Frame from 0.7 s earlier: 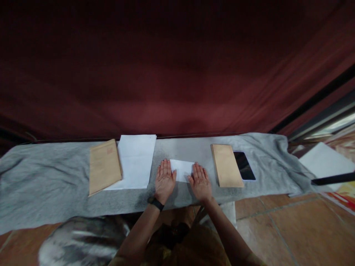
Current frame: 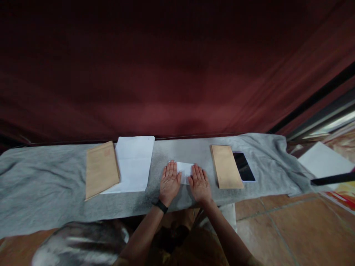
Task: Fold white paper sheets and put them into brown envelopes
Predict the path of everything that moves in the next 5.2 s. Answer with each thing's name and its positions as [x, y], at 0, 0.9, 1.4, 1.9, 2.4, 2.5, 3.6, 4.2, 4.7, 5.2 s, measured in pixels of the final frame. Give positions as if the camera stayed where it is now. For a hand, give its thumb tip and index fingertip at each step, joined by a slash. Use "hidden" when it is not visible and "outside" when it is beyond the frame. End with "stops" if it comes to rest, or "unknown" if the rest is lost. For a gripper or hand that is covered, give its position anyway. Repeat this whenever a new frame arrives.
folded white paper: [181, 173] [180, 173] [180, 172] [181, 179] [181, 178] [181, 177] [181, 179] [180, 180] [183, 177] [184, 181]
left hand: [179, 175]/[176, 164] [177, 175]/[168, 164] [170, 175]/[165, 163] [179, 186]/[180, 174] [180, 182]/[182, 169] [178, 181]/[178, 169] [170, 183]/[165, 171] [170, 180]/[168, 173] [170, 177]/[171, 171] [171, 185]/[171, 173]
right hand: [190, 178]/[193, 167] [191, 175]/[191, 165] [191, 163]/[189, 164] [194, 192]/[188, 189] [184, 183]/[185, 171] [184, 183]/[187, 171] [189, 197]/[193, 182] [189, 196]/[193, 183] [192, 186]/[187, 179] [195, 183]/[198, 172]

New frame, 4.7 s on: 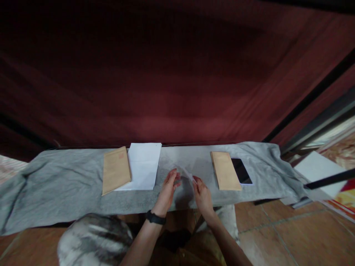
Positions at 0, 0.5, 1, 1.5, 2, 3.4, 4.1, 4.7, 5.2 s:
folded white paper: [186, 176] [187, 181] [187, 182] [186, 182] [188, 180] [188, 182] [188, 184] [186, 183] [183, 184]
left hand: [175, 175]/[176, 171] [176, 185]/[176, 175] [175, 186]/[177, 176] [179, 185]/[182, 176] [182, 189]/[184, 177] [186, 205]/[192, 196] [190, 190]/[188, 178] [190, 192]/[189, 179] [185, 194]/[179, 180]
right hand: [195, 184]/[190, 179] [197, 182]/[200, 173] [183, 185]/[180, 176] [187, 179]/[186, 169] [187, 201]/[185, 189] [201, 177]/[200, 179] [200, 182]/[200, 184] [188, 187]/[185, 177] [191, 188]/[193, 175]

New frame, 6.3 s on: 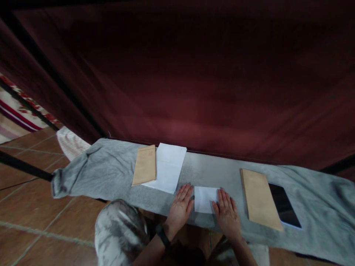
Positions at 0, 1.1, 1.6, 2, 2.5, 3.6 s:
brown envelope: [145, 166] [147, 166] [180, 185] [184, 197] [190, 197] [191, 197]
left hand: [190, 200]/[192, 187] [153, 187]/[156, 185] [191, 210]/[196, 206] [193, 219]/[197, 192] [195, 218]/[203, 189] [199, 216]/[206, 189]
right hand: [215, 205]/[218, 192] [215, 206]/[218, 193] [200, 202]/[195, 200] [203, 207]/[198, 201] [211, 204]/[204, 197] [208, 202]/[205, 199]

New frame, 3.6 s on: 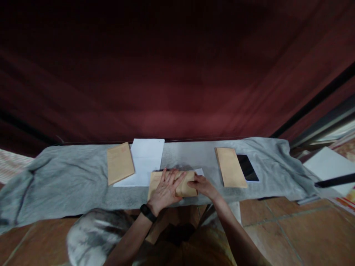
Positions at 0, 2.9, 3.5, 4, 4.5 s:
folded white paper: [197, 173] [197, 173] [191, 181] [197, 174] [195, 177]
brown envelope: [173, 185] [181, 192] [164, 186] stops
left hand: [183, 198]/[185, 173] [174, 207]/[179, 179] [155, 199]/[156, 177] [152, 201]/[154, 178] [153, 201]/[153, 178]

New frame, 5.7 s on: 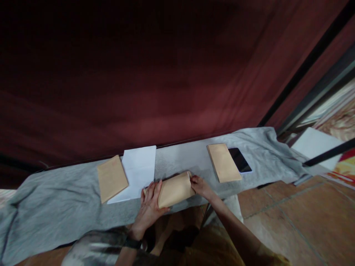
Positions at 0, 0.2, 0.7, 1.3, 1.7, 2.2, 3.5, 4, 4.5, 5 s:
brown envelope: [172, 190] [173, 190] [176, 184] [175, 182] [177, 182] [178, 180] [181, 173] [177, 172] stops
right hand: [191, 184]/[188, 187] [191, 184]/[188, 181] [190, 180]/[189, 183] [193, 182]/[191, 182] [193, 184]/[191, 182] [193, 185]/[191, 182] [198, 183]/[196, 182] [191, 189]/[186, 186] stops

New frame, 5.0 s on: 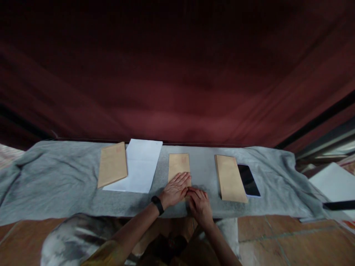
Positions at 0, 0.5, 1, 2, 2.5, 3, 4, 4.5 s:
brown envelope: [179, 175] [178, 176] [178, 176] [179, 176] [179, 175] [179, 175] [179, 174] [188, 177]
left hand: [188, 189]/[193, 179] [181, 201]/[187, 195] [180, 199]/[186, 194] [180, 199]/[186, 192] [191, 175]/[190, 165] [186, 185]/[188, 173] [174, 193]/[172, 177] [183, 194]/[180, 181]
right hand: [192, 199]/[186, 194] [188, 190]/[183, 183] [183, 170]/[182, 161] [183, 212]/[182, 199] [183, 210]/[180, 198] [182, 209]/[180, 197] [184, 202]/[185, 189] [189, 195]/[181, 198]

